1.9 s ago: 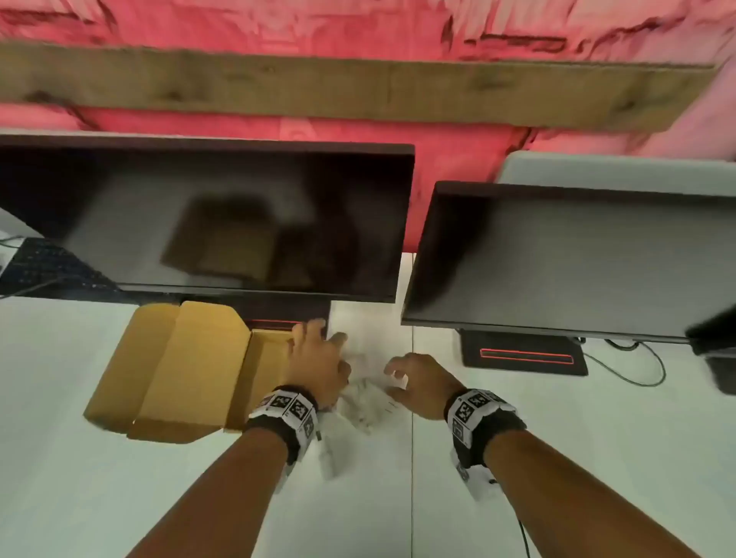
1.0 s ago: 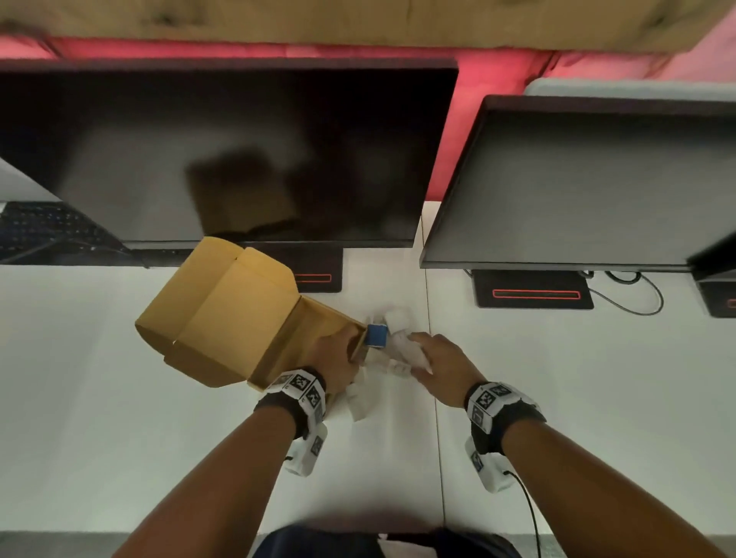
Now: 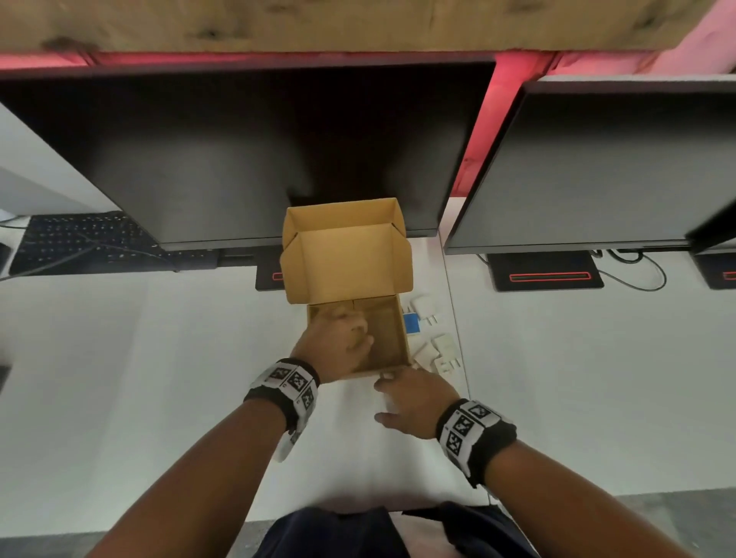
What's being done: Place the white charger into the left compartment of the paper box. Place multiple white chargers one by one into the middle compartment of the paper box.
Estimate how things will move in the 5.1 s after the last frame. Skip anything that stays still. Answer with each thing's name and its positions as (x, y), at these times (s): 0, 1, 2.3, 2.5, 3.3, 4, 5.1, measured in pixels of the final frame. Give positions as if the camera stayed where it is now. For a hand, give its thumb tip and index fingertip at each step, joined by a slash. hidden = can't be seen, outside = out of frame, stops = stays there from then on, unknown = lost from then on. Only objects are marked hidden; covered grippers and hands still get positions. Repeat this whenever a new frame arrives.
brown paper box: (351, 293) (367, 299) (345, 296) stops
white charger: (378, 369) (356, 327) (320, 333) (319, 334) (323, 337) (320, 331) (320, 330)
white charger: (424, 307) (424, 307) (430, 309) (443, 318) (347, 332) (340, 324) (340, 324)
white charger: (444, 346) (444, 346) (444, 346) (444, 346) (444, 342) (445, 338) (436, 302)
left hand: (371, 339)/(365, 339) (331, 327)/(331, 305) (312, 332)/(316, 330) (312, 331)/(316, 330) (315, 329)/(317, 335) (335, 321)/(316, 329) (333, 323)/(313, 330)
right hand: (378, 413)/(379, 387) (359, 355)/(350, 340) (442, 332)/(416, 298) (447, 324)/(437, 297) (345, 343)/(338, 315) (445, 339)/(442, 325) (408, 303)/(421, 300)

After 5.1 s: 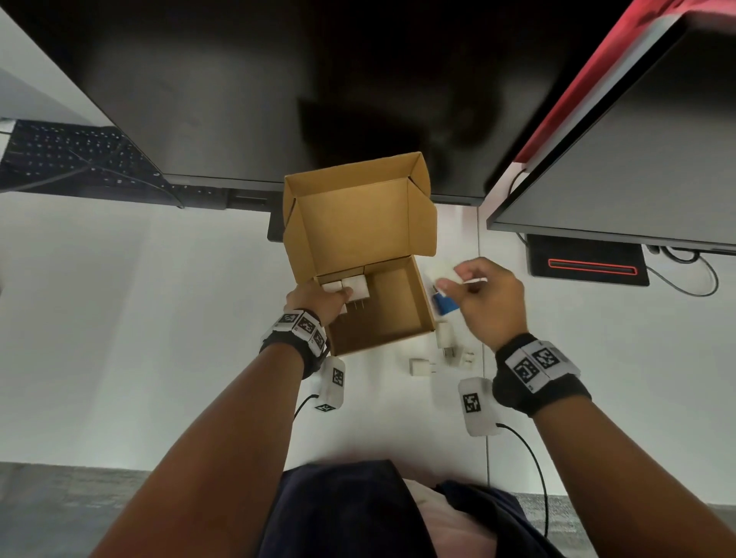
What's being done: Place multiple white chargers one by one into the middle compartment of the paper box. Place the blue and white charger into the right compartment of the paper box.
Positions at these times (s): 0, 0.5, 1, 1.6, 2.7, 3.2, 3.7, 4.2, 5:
white charger: (470, 282) (375, 282) stops
white charger: (462, 358) hidden hidden (462, 357) (396, 270) (393, 276) stops
left hand: (350, 287)/(326, 291) (350, 288)/(327, 292) (348, 282)/(326, 287) (346, 284)/(325, 283) (343, 283)/(325, 297) (343, 283)/(325, 295) (344, 282)/(326, 294) (334, 291)/(327, 297) (331, 290)/(326, 299)
right hand: (440, 280)/(455, 279) (377, 281)/(384, 277) (405, 277)/(396, 277) (457, 362)/(467, 352) (397, 296)/(387, 272) (397, 309)/(400, 301) (402, 314)/(407, 305) (414, 310)/(406, 289) (438, 298)/(451, 284)

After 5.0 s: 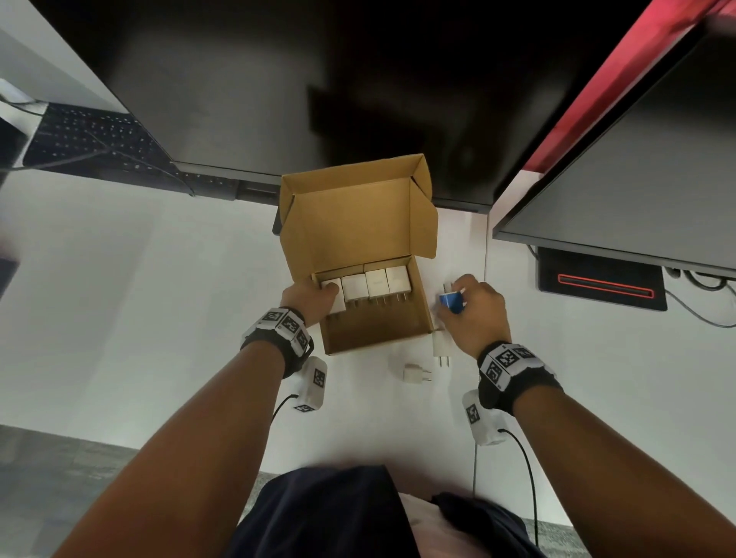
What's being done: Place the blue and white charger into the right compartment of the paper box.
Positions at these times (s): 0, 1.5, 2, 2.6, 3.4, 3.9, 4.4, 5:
blue and white charger: (451, 300) (405, 314) (408, 319) stops
slim white charger: (442, 344) hidden (443, 345) (451, 303) (382, 319) (388, 324) stops
small white charger: (414, 373) (414, 373) (414, 373) (414, 373) (414, 373) (412, 375) (372, 329) (364, 320)
right hand: (438, 305)/(452, 291) (404, 310)/(408, 318) (438, 370)/(445, 336) (434, 319)/(452, 285) (383, 327)/(388, 322) (412, 387)/(411, 367) (366, 344)/(370, 323) (364, 327)/(361, 313)

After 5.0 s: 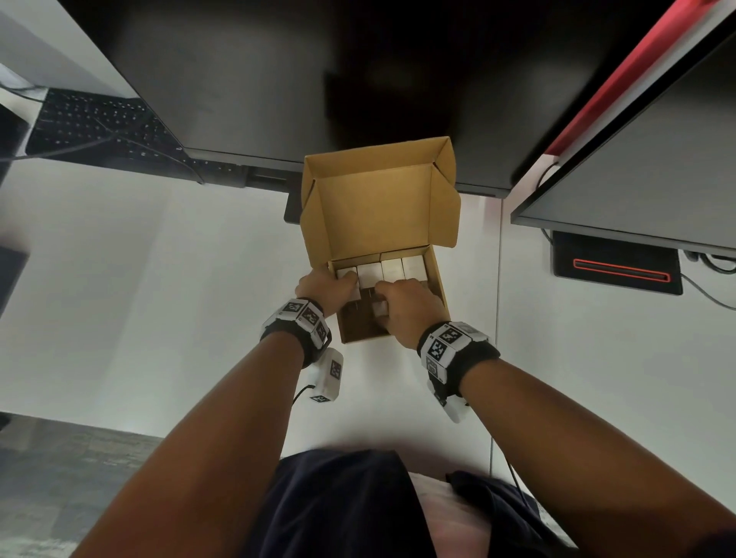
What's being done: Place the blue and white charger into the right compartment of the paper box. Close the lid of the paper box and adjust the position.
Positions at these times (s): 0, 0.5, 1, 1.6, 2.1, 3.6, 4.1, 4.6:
brown paper box: (382, 247) (382, 247) (379, 247) (392, 289) (401, 306) (406, 304) (421, 275) (422, 270)
left hand: (352, 273)/(342, 279) (354, 273)/(342, 279) (344, 285)/(338, 263) (302, 243)/(321, 252) (357, 264)/(350, 264) (371, 315)/(358, 286) (388, 318)/(395, 255) (383, 311)/(393, 257)
right hand: (379, 314)/(377, 301) (389, 316)/(383, 311) (406, 278)/(415, 275) (488, 233)/(451, 240) (467, 261)/(453, 276) (447, 346)/(458, 344) (457, 322)/(458, 291) (459, 320)/(458, 294)

